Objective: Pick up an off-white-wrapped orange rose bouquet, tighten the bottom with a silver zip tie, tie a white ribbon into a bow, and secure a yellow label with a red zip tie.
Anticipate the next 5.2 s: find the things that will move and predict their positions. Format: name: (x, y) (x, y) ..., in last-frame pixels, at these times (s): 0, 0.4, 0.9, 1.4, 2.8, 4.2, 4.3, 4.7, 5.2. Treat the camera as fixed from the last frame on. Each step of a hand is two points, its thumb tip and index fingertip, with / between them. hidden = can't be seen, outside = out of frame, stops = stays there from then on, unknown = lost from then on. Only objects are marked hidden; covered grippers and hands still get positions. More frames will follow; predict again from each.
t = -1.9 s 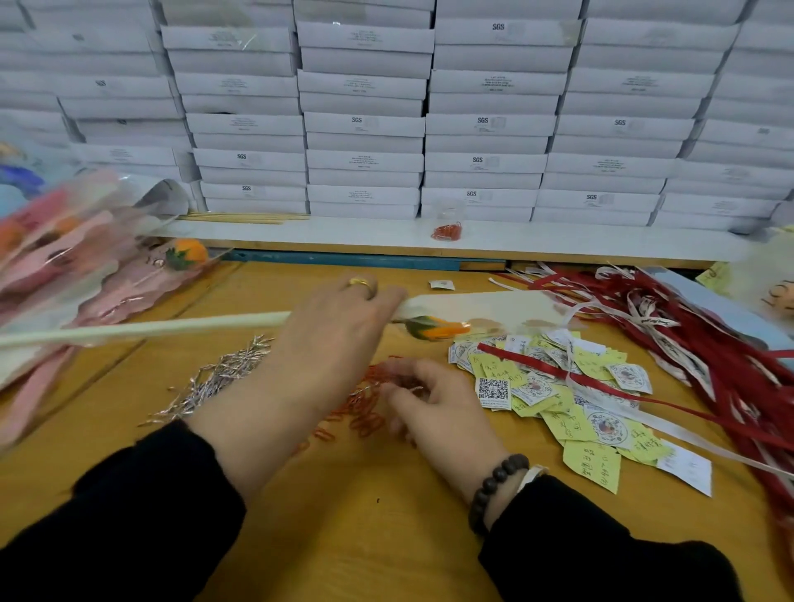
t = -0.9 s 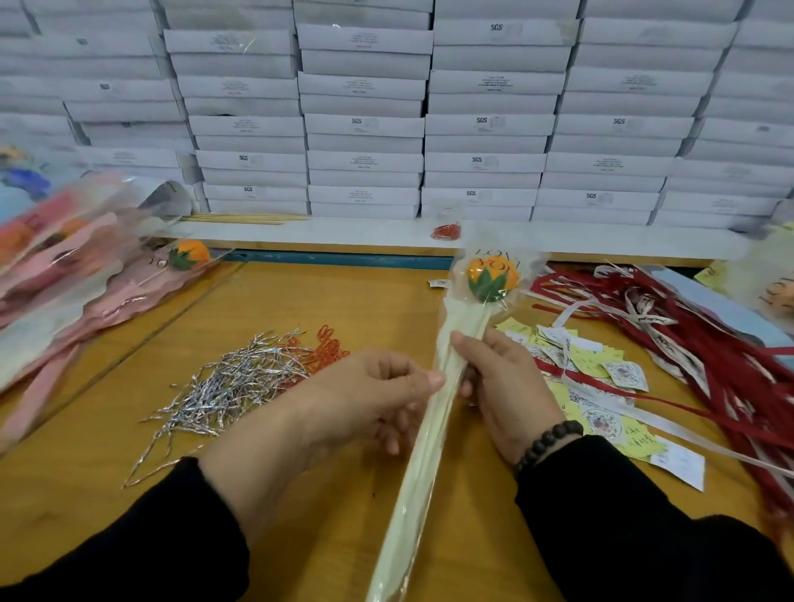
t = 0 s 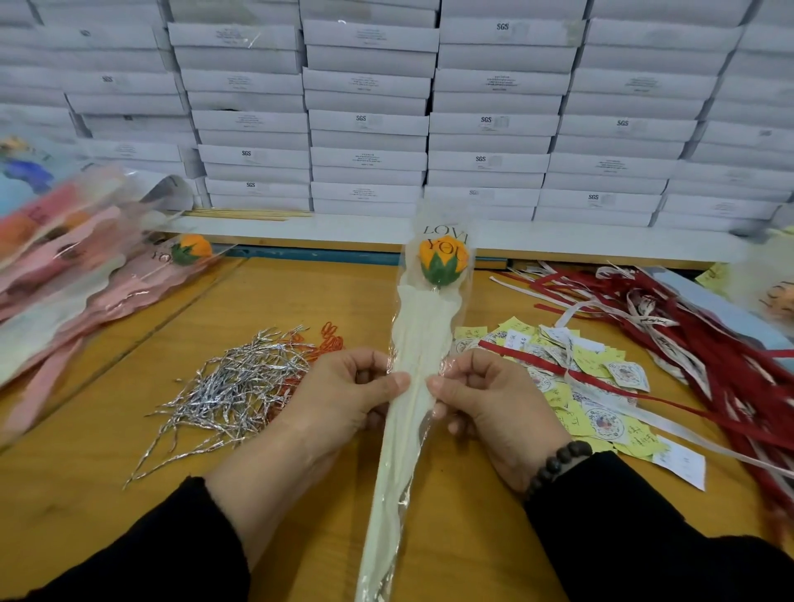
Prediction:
left hand: (411, 380)/(410, 383) (413, 383)/(417, 386) (402, 376)/(404, 374) (401, 378)/(404, 368) (426, 390)/(425, 384) (422, 378)/(420, 373) (425, 379)/(424, 373) (425, 387)/(410, 377) (439, 385)/(424, 380)
right hand: (423, 382)/(434, 378) (412, 383)/(418, 380) (416, 382)/(416, 373) (416, 386)/(412, 368) (413, 385)/(414, 370) (417, 380)/(418, 374) (419, 379)/(416, 372) (422, 384)/(421, 371) (420, 377)/(429, 375)

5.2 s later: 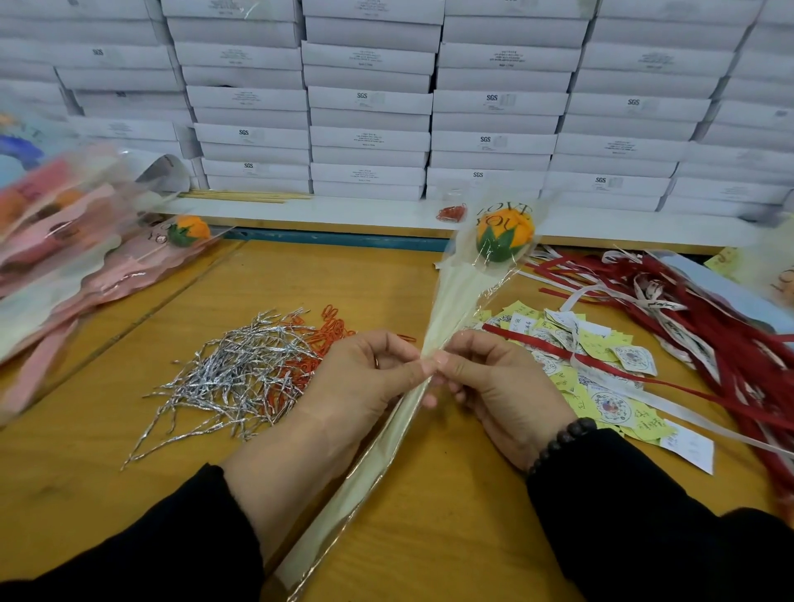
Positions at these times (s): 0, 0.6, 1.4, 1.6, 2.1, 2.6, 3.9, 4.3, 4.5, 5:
orange rose in off-white wrapping: (423, 375) (342, 352) (330, 348) (346, 357) (407, 368) stops
silver twist tie: hidden hidden hidden (411, 336) (411, 347) (417, 354) stops
left hand: (444, 366)/(428, 362) (361, 330)/(352, 324) (347, 318)/(341, 307) (362, 330)/(352, 319) (419, 361)/(411, 347) (408, 313)/(433, 355) (415, 334)/(409, 348) (414, 331)/(428, 355) (430, 347)/(436, 356) (431, 346)/(425, 348)
right hand: (424, 359)/(433, 357) (404, 364)/(394, 357) (367, 342)/(370, 352) (411, 327)/(412, 338) (411, 348)/(414, 351) (417, 354)/(416, 360) (417, 361)/(420, 359) (418, 360)/(423, 360) stops

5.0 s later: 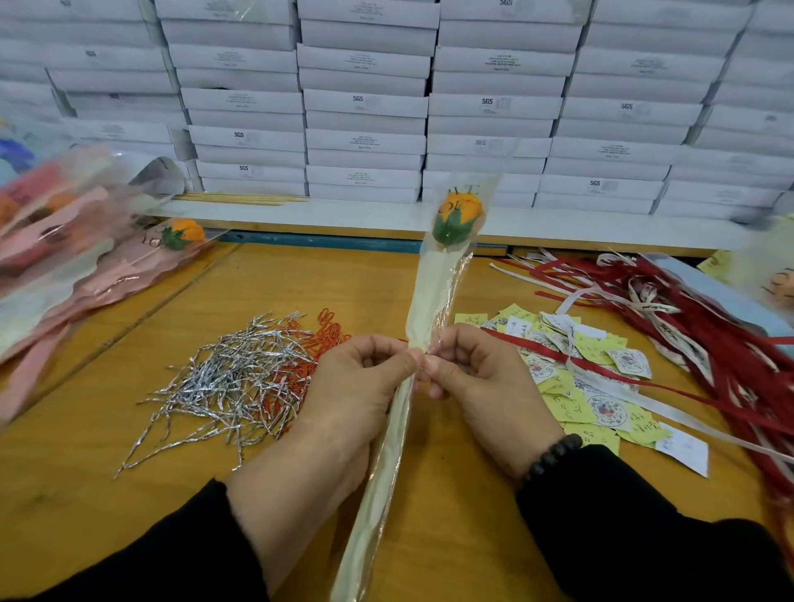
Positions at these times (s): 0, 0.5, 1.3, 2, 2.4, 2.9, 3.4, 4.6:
orange rose in off-white wrapping: (408, 372) (397, 370) (413, 371) (405, 367) (404, 371) (390, 371) (399, 373) (390, 367)
left hand: (428, 351)/(421, 353) (412, 347)/(401, 351) (427, 351)/(418, 352) (417, 342)/(410, 348) (414, 347)/(406, 350) (401, 345)/(393, 351) (412, 352)/(399, 353) (400, 353)/(396, 346)
right hand: (418, 360)/(418, 359) (413, 374)/(412, 362) (419, 366)/(420, 379) (407, 363)/(400, 358) (403, 374)/(395, 386) (377, 383)/(367, 394) (385, 391)/(382, 400) (564, 349)/(572, 352)

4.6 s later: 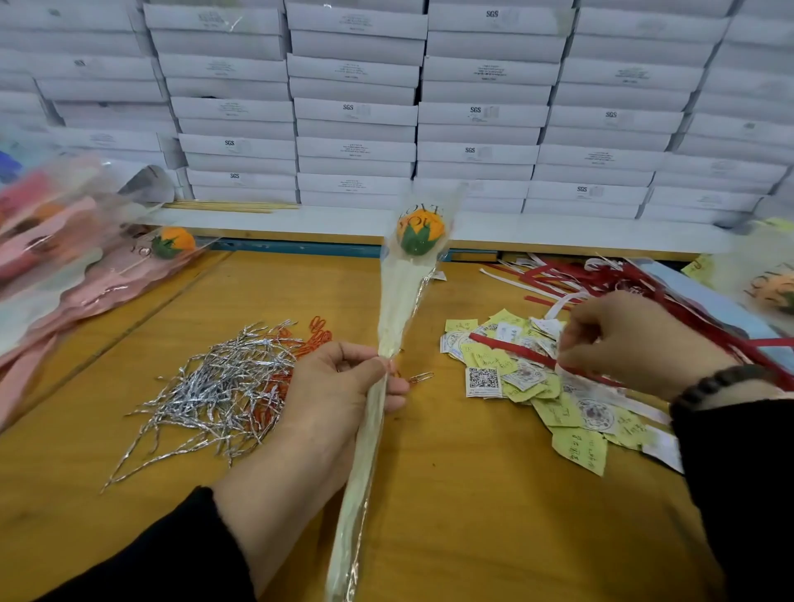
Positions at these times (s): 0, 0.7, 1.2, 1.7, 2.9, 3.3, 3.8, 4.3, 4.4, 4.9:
orange rose in off-white wrapping: (381, 375) (385, 377) (413, 380) (376, 374) (415, 381) (427, 380) (417, 401) (415, 413) (414, 414) (414, 426)
white ribbon: (608, 393) (612, 358) (465, 405) (429, 382) (473, 433) (417, 358) (404, 369) (431, 417) (431, 422) (443, 417)
left hand: (390, 361)/(386, 353) (396, 364)/(392, 355) (423, 367)/(424, 359) (385, 354)/(389, 347) (425, 361)/(427, 356) (408, 339)/(441, 387) (411, 349)/(408, 368) (432, 372)/(434, 383) (429, 373)/(433, 385) (431, 387)/(436, 404)
right hand: (552, 354)/(559, 357) (565, 325)/(575, 333) (422, 379)/(420, 371) (421, 393)/(425, 397) (413, 353)/(429, 379) (427, 345)/(450, 372) (406, 385)/(434, 411) (404, 403)/(424, 425) (404, 403)/(417, 428) (484, 384)/(483, 375)

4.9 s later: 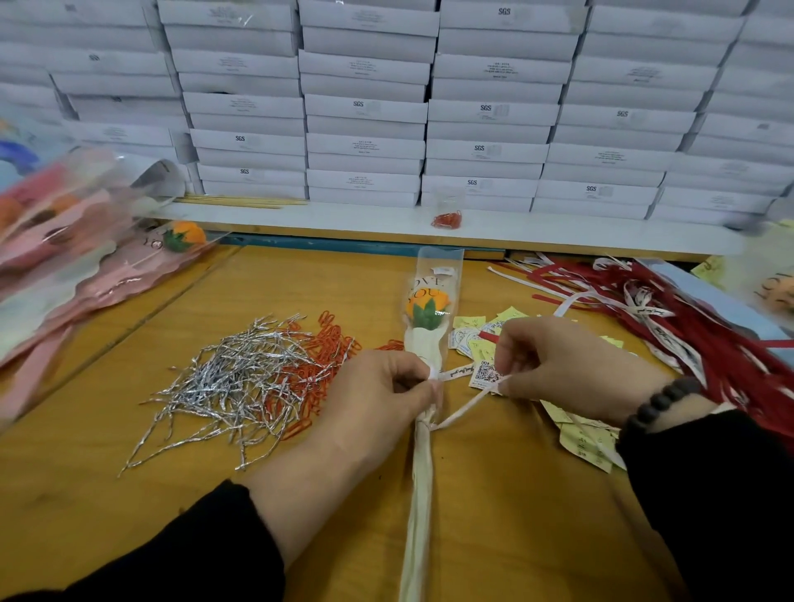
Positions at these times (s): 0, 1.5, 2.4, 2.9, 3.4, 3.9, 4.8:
orange rose in off-white wrapping: (423, 420) (426, 424) (426, 424) (426, 424) (426, 424) (398, 411) (431, 409)
white ribbon: (453, 410) (447, 407) (431, 381) (437, 380) (435, 383) (450, 385) (434, 403)
left hand: (439, 381)/(445, 398) (443, 388)/(443, 306) (425, 367)/(417, 375) (427, 370)/(418, 377) (426, 368)/(416, 376) (419, 372)/(413, 370) (361, 390)/(349, 392)
right hand: (492, 379)/(492, 370) (430, 334)/(416, 350) (442, 376)/(415, 315) (438, 356)/(445, 372) (429, 397)/(449, 393) (470, 406)/(483, 407) (523, 430)/(551, 433)

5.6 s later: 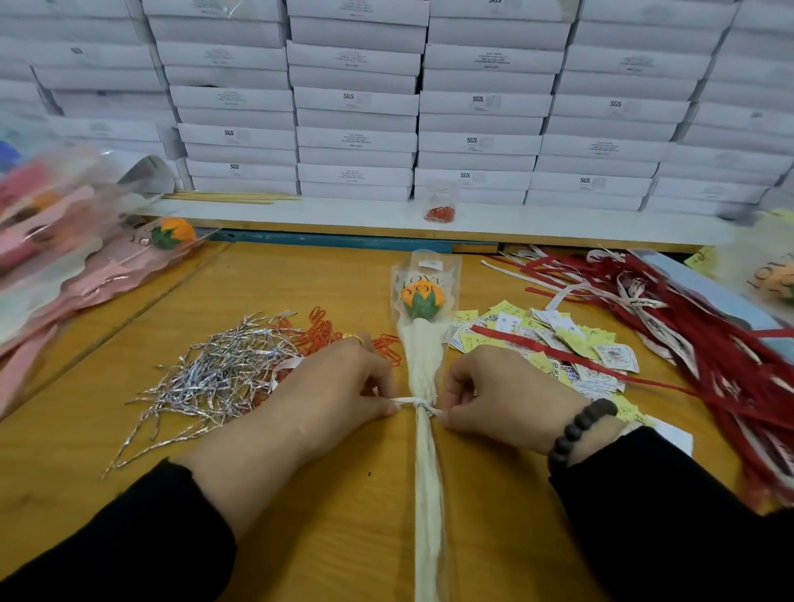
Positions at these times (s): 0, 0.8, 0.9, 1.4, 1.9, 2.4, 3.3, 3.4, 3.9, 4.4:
orange rose in off-white wrapping: (424, 407) (431, 386) (428, 384) (402, 408) (405, 408) (391, 411) (403, 404) (402, 404) (415, 398) (422, 392)
white ribbon: (422, 403) (427, 379) (424, 377) (401, 396) (403, 401) (410, 373) (406, 395) (408, 392) (416, 392) (423, 387)
left hand: (405, 404)/(401, 404) (394, 400)/(386, 408) (380, 389)/(377, 398) (390, 340)/(393, 338) (395, 319)/(408, 390) (414, 343)/(393, 406) (405, 393)/(405, 414) (399, 389)/(401, 407) (381, 380)/(373, 388) (410, 371)/(394, 382)
right hand: (438, 407)/(442, 409) (442, 369)/(447, 385) (431, 367)/(445, 385) (386, 414)/(414, 408) (402, 393)/(433, 428) (424, 372)/(394, 371) (409, 387)/(405, 388) (410, 387)/(412, 392) (443, 398)/(459, 415) (461, 401)/(473, 409)

